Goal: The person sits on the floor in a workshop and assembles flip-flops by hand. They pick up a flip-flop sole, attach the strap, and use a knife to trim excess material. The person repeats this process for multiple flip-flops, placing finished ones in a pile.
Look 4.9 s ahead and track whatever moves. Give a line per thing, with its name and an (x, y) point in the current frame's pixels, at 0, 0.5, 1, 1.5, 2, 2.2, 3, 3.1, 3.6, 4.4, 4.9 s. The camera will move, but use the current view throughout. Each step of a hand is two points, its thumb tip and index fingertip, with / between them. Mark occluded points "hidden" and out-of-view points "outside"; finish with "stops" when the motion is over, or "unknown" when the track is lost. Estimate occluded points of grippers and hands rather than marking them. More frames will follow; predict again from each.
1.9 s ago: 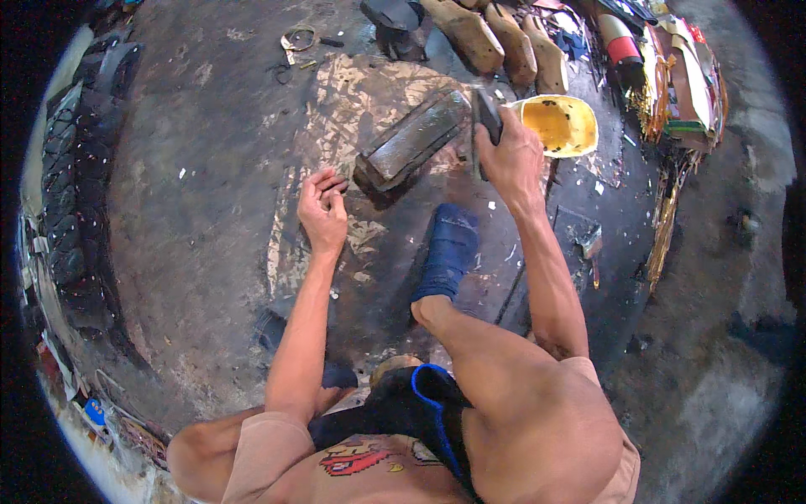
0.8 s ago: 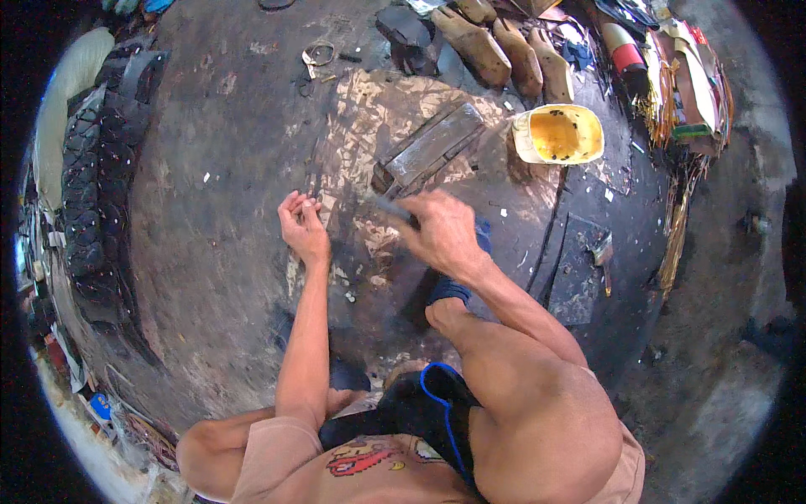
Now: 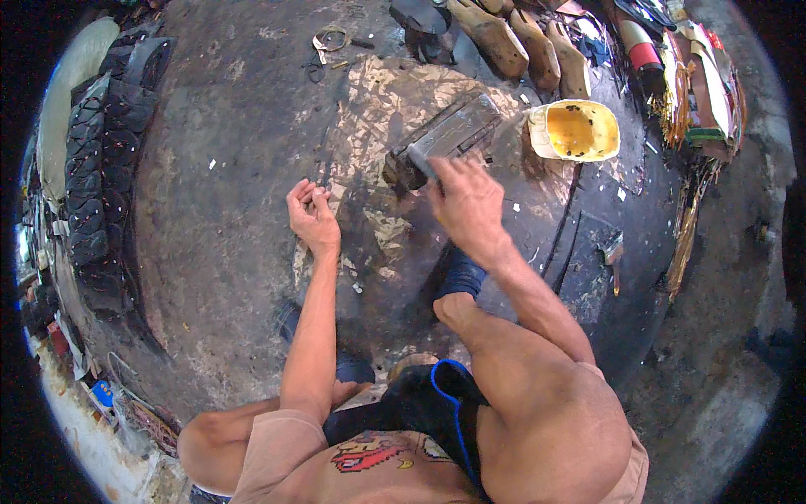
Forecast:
small dark sharpening stone: (426, 166) (663, 174) (598, 311) (627, 297) (677, 166) (654, 138) (603, 107) stops
square black rubber mat: (591, 265) (591, 265) (591, 265) (605, 283) (624, 168) (613, 136) (589, 134) stops
paintbrush: (613, 256) (613, 256) (613, 256) (635, 250) (620, 111) (593, 92) (567, 89) (567, 89) (567, 89) hidden hidden
long knife with wooden handle: hidden (558, 332) (558, 332) (558, 332) (558, 332) (558, 332) (558, 332) (584, 295) hidden hidden hidden
left hand: (316, 188)/(307, 180) (318, 185)/(307, 176) (287, 182)/(282, 177) (306, 192)/(300, 186) (301, 197)/(295, 191) (317, 204)/(316, 195) (274, 384)/(272, 375) (335, 371)/(337, 360) (344, 407)/(357, 388) (267, 444)/(265, 433) (281, 406)/(285, 402)
right hand: (435, 184)/(437, 164) (666, 174)/(661, 155) (604, 315)/(591, 311) (630, 300)/(630, 298) (678, 155)/(665, 144) (657, 122)/(649, 128) (586, 269)/(606, 272) (568, 285)/(578, 285) (580, 285)/(587, 281) (324, 367)/(336, 332) (194, 346)/(201, 314)

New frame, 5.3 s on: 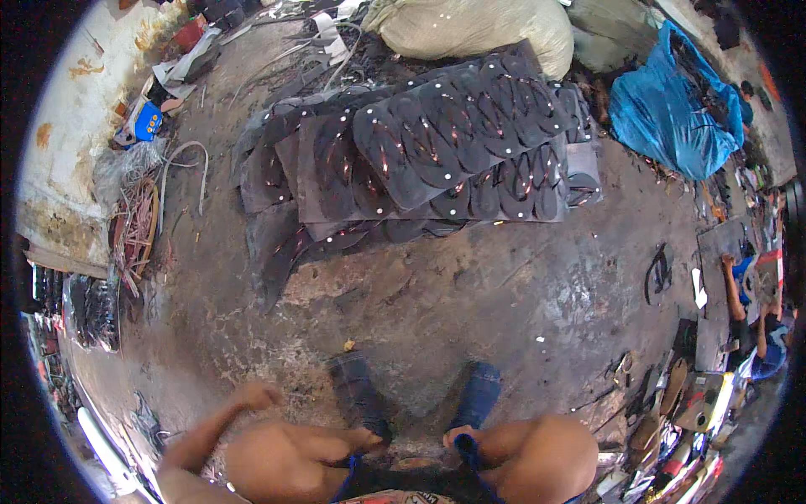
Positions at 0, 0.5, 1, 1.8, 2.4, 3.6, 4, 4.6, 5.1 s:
long knife with wooden handle: hidden hidden (562, 488) (540, 503) (462, 489) (411, 357) (434, 358) (477, 359) outside
rubber sheet of black flip-flops: (460, 126) (466, 117) (488, 260) (499, 319) (497, 335) (493, 338) (499, 337) (504, 331) (504, 331)
black flip-flop with brown strap: hidden hidden hidden (397, 345) (403, 366) (405, 370) (407, 370) (383, 456) outside
black flip-flop with brown strap: hidden hidden hidden (445, 342) (449, 355) (449, 358) (451, 362) (450, 369) (450, 376)
left hand: (270, 395)/(269, 392) (415, 146)/(389, 157) (408, 294)/(382, 286) (411, 353)/(394, 350) (409, 363)/(409, 376) (411, 372)/(415, 381) (412, 372)/(414, 381) (398, 489)/(374, 459) (378, 482)/(387, 456)
right hand: (486, 446)/(497, 424) (503, 445)/(509, 445) (568, 438)/(561, 441) (522, 444)/(527, 432) (457, 451)/(463, 456) (432, 381)/(436, 365) (436, 351)/(443, 337) (432, 409)/(422, 401) outside/(476, 492)

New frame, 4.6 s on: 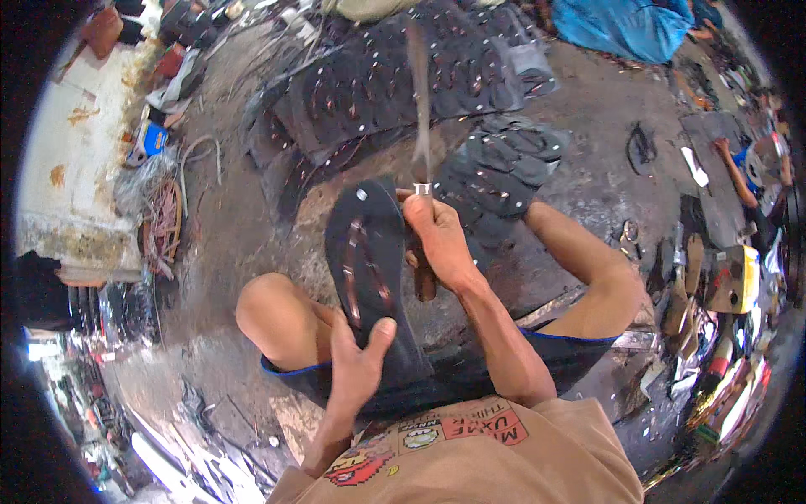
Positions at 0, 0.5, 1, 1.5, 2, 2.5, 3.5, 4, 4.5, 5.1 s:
long knife with wooden handle: (422, 157) (483, 331) (437, 332) (366, 246) (409, 164) (440, 212) (363, 234) (426, 330) (372, 254) (394, 189)
black flip-flop with brown strap: (371, 283) (379, 334) (381, 354) (381, 346) (329, 289) (349, 201) (349, 272) (359, 289) (366, 301) (370, 332)
left hand: (389, 320)/(367, 296) (348, 261)/(365, 258) (364, 281)/(374, 275) (374, 267)/(379, 265) (353, 263)/(360, 238) (353, 206)/(358, 189) (381, 303)/(370, 276) (355, 313)/(367, 301) (376, 323)/(372, 306) (325, 285)/(323, 260)
right hand: (397, 208)/(398, 223) (480, 338)/(475, 330) (458, 371)/(470, 361) (420, 271)/(425, 267) (448, 218)/(422, 190) (473, 292)/(461, 282) (431, 284)/(436, 279) (462, 369)/(466, 362) (405, 298)/(416, 297) (364, 256)/(367, 255)

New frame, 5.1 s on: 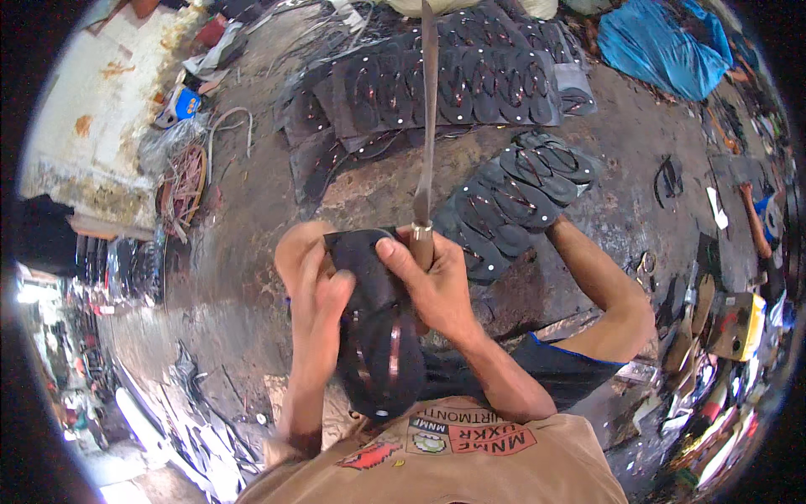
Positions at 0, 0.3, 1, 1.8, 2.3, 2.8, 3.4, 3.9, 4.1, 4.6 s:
long knife with wooden handle: (424, 183) (438, 326) (409, 208) (464, 319) (405, 283) (624, 236) (660, 250) (553, 276) (511, 309) (450, 273)
rubber sheet of black flip-flops: (514, 202) (514, 202) (514, 202) (514, 202) (514, 202) (514, 202) (514, 202) (488, 197) (482, 194) (468, 198)
black flip-flop with brown strap: (377, 325) (371, 353) (392, 367) (353, 240) (354, 269) (365, 207) (277, 163) (241, 205) stops
black flip-flop with brown strap: (471, 246) (471, 246) (471, 246) (471, 246) (471, 246) (471, 246) (471, 246) (441, 232) (411, 219) (401, 226)
left hand: (343, 270)/(342, 245) (339, 271)/(362, 273) (394, 291)/(389, 271) (387, 247)/(385, 231) (406, 314)/(385, 272) (397, 270)/(402, 255) (303, 185)/(310, 192) (473, 239)/(431, 262) (427, 229)/(420, 241) (422, 247)/(418, 257)
right hand: (386, 245)/(388, 246) (467, 370)/(471, 360) (423, 242)/(430, 259) (482, 365)/(488, 353) (460, 322)/(464, 317) (591, 256)/(574, 253) (604, 267)/(619, 262) (545, 282)/(538, 279) (498, 313)/(499, 310) (460, 301)/(476, 310)

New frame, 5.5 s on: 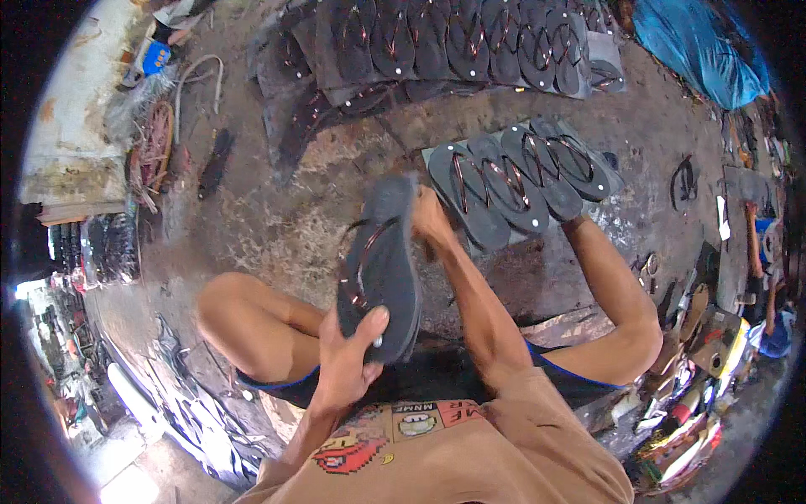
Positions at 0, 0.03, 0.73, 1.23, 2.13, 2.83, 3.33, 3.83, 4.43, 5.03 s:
long knife with wooden handle: (419, 189) (398, 155) (450, 336) (419, 280) (490, 235) (422, 288) (356, 186) (459, 212) (448, 379) (446, 371)
black flip-flop with brown strap: (382, 267) (367, 271) outside (383, 464) (405, 312) (424, 357) (398, 334) (460, 484) (413, 460) (437, 446)
left hand: (388, 313)/(381, 294) (385, 321)/(370, 296) (356, 309)/(382, 282) (393, 322)/(389, 280) (390, 186)/(394, 163) (412, 315)/(397, 272) (410, 363)/(392, 299) (363, 293)/(377, 264) (344, 324)/(358, 299) (360, 311)/(371, 291)
right hand: (394, 196)/(403, 210) (398, 188)/(397, 208) (477, 395)/(481, 376) (485, 331)/(494, 313) (499, 323)/(490, 302) (482, 347)/(488, 327) (433, 234)/(440, 225) (453, 309)/(438, 281) (484, 430)/(488, 415) (477, 421)/(481, 409)

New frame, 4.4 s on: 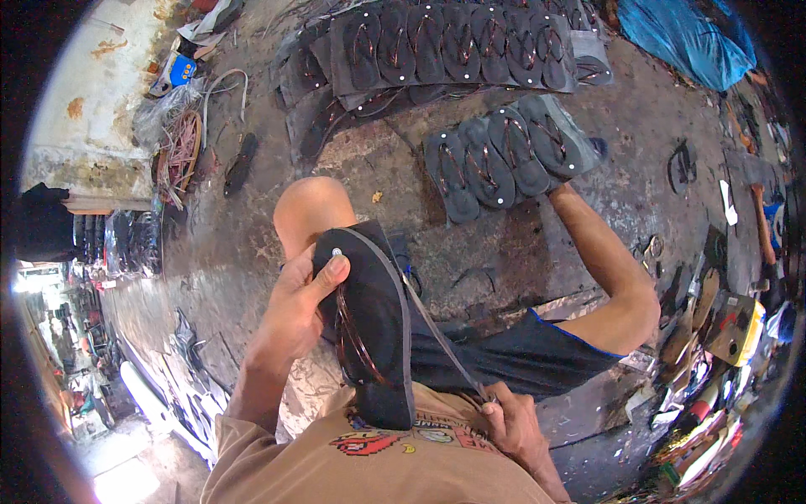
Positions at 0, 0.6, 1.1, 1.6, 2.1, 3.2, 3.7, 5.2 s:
long knife with wooden handle: (448, 353) (446, 343) (396, 240) (493, 190) (463, 321) (447, 270) (596, 246) (482, 231)
black flip-flop with brown strap: (371, 325) (378, 318) (381, 322) (327, 108) (347, 217) (362, 223) (292, 173) (266, 163)
left hand: (344, 256)/(361, 245) (359, 245)/(372, 239) (386, 257)/(382, 242) (309, 193)/(314, 173) (379, 250)/(377, 225) (399, 273)/(396, 237) (330, 197)/(332, 183) (440, 188)/(436, 215)
right hand: (481, 406)/(487, 395) (473, 394)/(481, 387) (453, 279)/(460, 278) (487, 191)/(476, 193) (487, 366)/(492, 357) (479, 323)/(491, 320) (589, 223)/(560, 230) (485, 258)/(497, 276)

